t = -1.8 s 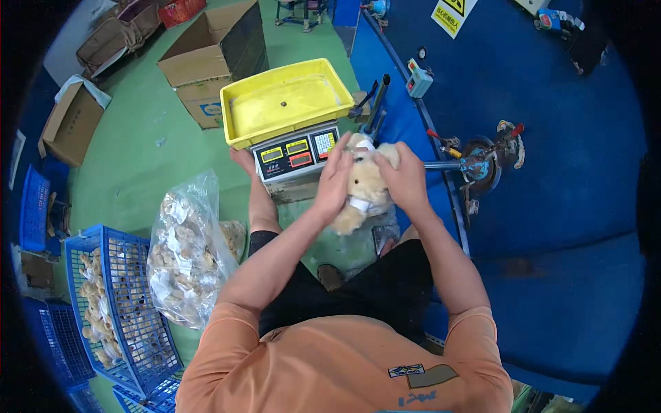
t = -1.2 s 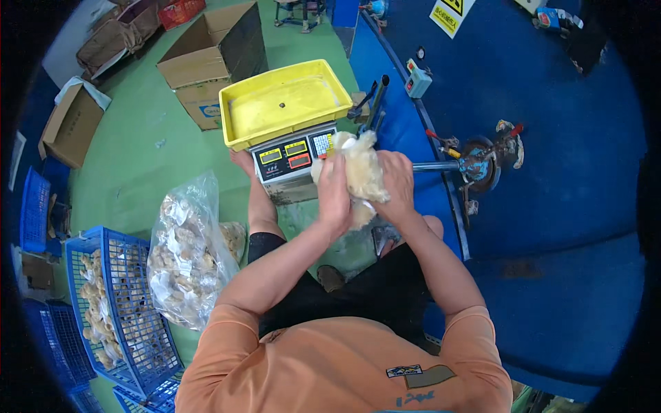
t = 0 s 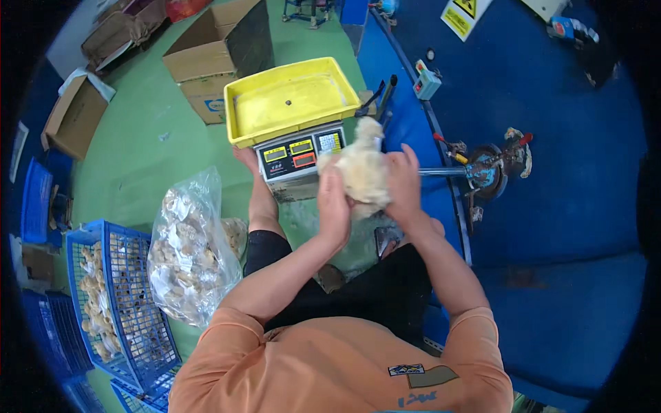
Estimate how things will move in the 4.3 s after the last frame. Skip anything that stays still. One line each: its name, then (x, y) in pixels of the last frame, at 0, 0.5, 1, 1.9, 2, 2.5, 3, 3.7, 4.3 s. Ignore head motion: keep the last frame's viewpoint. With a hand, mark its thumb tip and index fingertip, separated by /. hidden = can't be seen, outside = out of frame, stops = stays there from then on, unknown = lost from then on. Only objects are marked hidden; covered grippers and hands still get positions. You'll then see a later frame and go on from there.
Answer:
cream teddy bear with white shirt: (360, 170) (371, 172) (350, 177) (366, 175) (348, 180) (266, 94) (265, 101) stops
tuft of white stuffing: hidden hidden hidden hidden (321, 73) (321, 73) (321, 73) (321, 61) (371, 98)
left hand: (338, 169)/(345, 156) (357, 176)/(360, 160) (366, 187)/(361, 167) (384, 187)/(378, 157) (365, 192)/(361, 158) (277, 100)/(279, 77) (318, 239)/(318, 225) (324, 245)/(322, 236) (325, 244)/(324, 236)
right hand: (372, 175)/(377, 158) (378, 181)/(384, 163) (362, 183)/(370, 160) (371, 185)/(383, 160) (360, 185)/(368, 163) (343, 176)/(349, 174) (341, 169)/(349, 167) (333, 78)/(324, 70) (390, 113)/(391, 113)

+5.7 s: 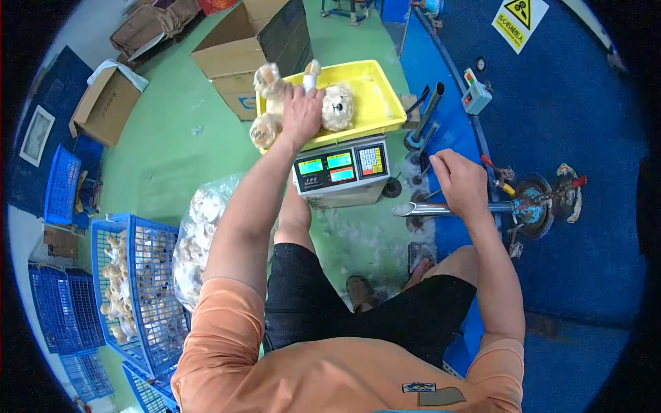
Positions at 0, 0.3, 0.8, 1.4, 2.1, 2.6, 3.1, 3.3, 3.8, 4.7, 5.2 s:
cream teddy bear with white shirt: (302, 106) (269, 115) (291, 240) (300, 286) (119, 328) stops
clear plastic bag of plush skins: (207, 243) (207, 243) (207, 243) (207, 243) (207, 243) (226, 256) (219, 259) (217, 253) (214, 255) (218, 286) (211, 285)
left hand: (313, 109)/(318, 90) (296, 131)/(277, 104) (320, 262)/(294, 216) (345, 290)/(326, 245) (154, 291)/(158, 289) (264, 271)/(260, 269) (257, 277)/(235, 270) (237, 275)/(214, 261) (197, 275)/(180, 270) (203, 315)/(207, 314) (203, 316)/(193, 318)
right hand: (436, 163)/(441, 162) (432, 164)/(434, 151) (319, 265)/(313, 239) (336, 278)/(325, 266) (351, 253)/(346, 250) (379, 278)/(376, 277) (330, 271)/(323, 258) (281, 274)/(257, 258) (276, 274)/(273, 271) (260, 284)/(257, 271) (236, 257)/(231, 246)

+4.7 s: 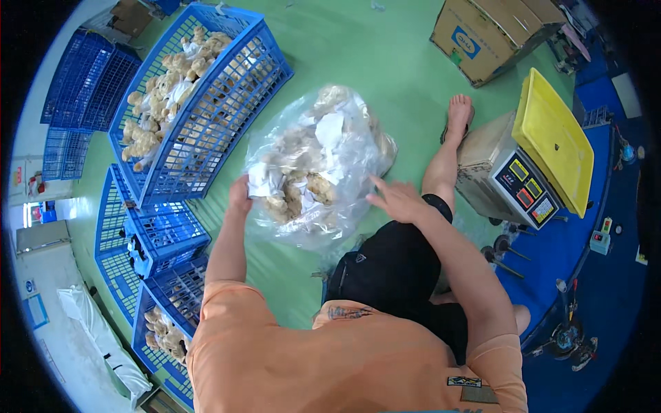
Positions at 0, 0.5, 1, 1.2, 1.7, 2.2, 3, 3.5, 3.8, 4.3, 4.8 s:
cream teddy bear with white shirt: hidden hidden hidden hidden hidden (303, 172) (495, 259) (514, 256) (519, 263) (522, 253) (524, 255)
left hand: (252, 176)/(255, 177) (258, 181)/(242, 175) (330, 241)/(331, 229) (342, 218)/(341, 209) (324, 145)/(324, 126) (319, 185)/(317, 176) (461, 290)/(470, 285) (517, 252)/(515, 244) (524, 255)/(524, 249) (534, 242)/(534, 239) (537, 241)/(537, 238)
right hand: (369, 206)/(371, 188) (378, 164)/(381, 148) (389, 170)/(393, 145) (406, 173)/(412, 153) (419, 225)/(423, 207) (443, 274)/(443, 265) (508, 270)/(505, 248) (513, 292)/(528, 283) (512, 272)/(517, 267) (511, 268)/(515, 266) (516, 267)/(521, 268)

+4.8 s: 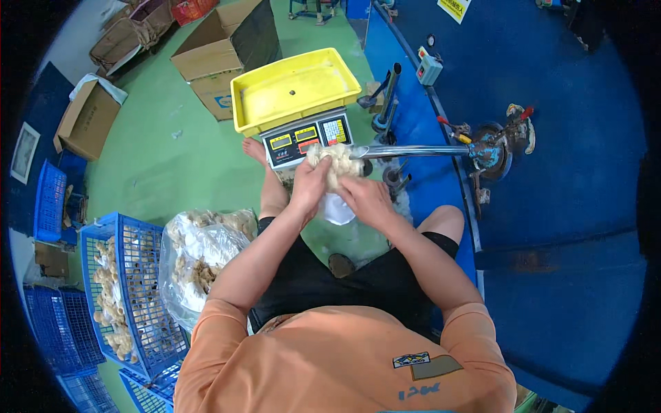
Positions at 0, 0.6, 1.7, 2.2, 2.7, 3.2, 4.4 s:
cream teddy bear with white shirt: (335, 178) (386, 161) (388, 157) (407, 161) (387, 161) (400, 148) (362, 157)
left hand: (327, 159)/(333, 155) (358, 158)/(361, 145) (360, 167)/(362, 153) (356, 152)/(358, 146) (344, 138)/(348, 139) (348, 135)/(353, 129) (368, 186)/(333, 146)
right hand: (343, 190)/(347, 186) (401, 157)/(408, 149) (402, 136)/(409, 125) (425, 157)/(424, 144) (398, 160)/(398, 147) (412, 134)/(419, 140) (365, 135)/(377, 139)

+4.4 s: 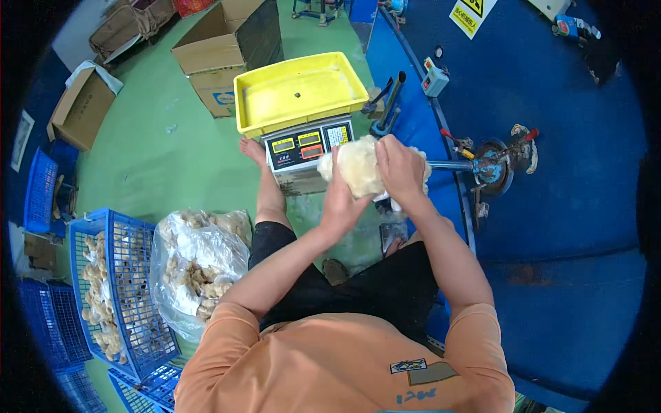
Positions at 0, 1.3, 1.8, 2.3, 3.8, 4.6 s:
cream teddy bear with white shirt: (370, 168) (365, 177) (394, 175) (366, 172) (378, 170) (365, 162)
left hand: (372, 197)/(340, 154) (349, 187)/(350, 157) (378, 170)/(377, 161) (343, 153)/(346, 145) (362, 168)/(360, 151) (363, 156)/(379, 150)
right hand: (375, 146)/(386, 151) (388, 172)/(397, 165) (423, 166)/(433, 166) (381, 161)/(396, 153) (399, 159)/(399, 153) (408, 152)/(407, 151)

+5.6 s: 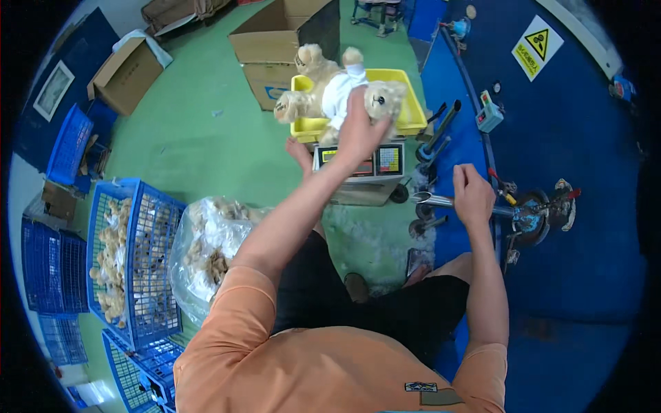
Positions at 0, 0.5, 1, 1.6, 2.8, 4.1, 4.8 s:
cream teddy bear with white shirt: (339, 97) (356, 92) (356, 92) (344, 93) (410, 185) (107, 294) (107, 294)
cream teddy bear with white shirt: hidden hidden hidden hidden hidden (248, 266) (218, 250)
left hand: (388, 120)/(369, 90) (365, 202)/(365, 187) (335, 84)/(344, 49) (336, 106)/(334, 90) (409, 212)/(415, 175) (260, 266)/(259, 267) (215, 246)/(217, 242)
right hand: (461, 171)/(463, 175) (454, 170)/(460, 179) (455, 172)/(460, 181) (455, 171)/(460, 180) (453, 177)/(461, 178) (490, 162)/(486, 169) (472, 166)/(469, 172)

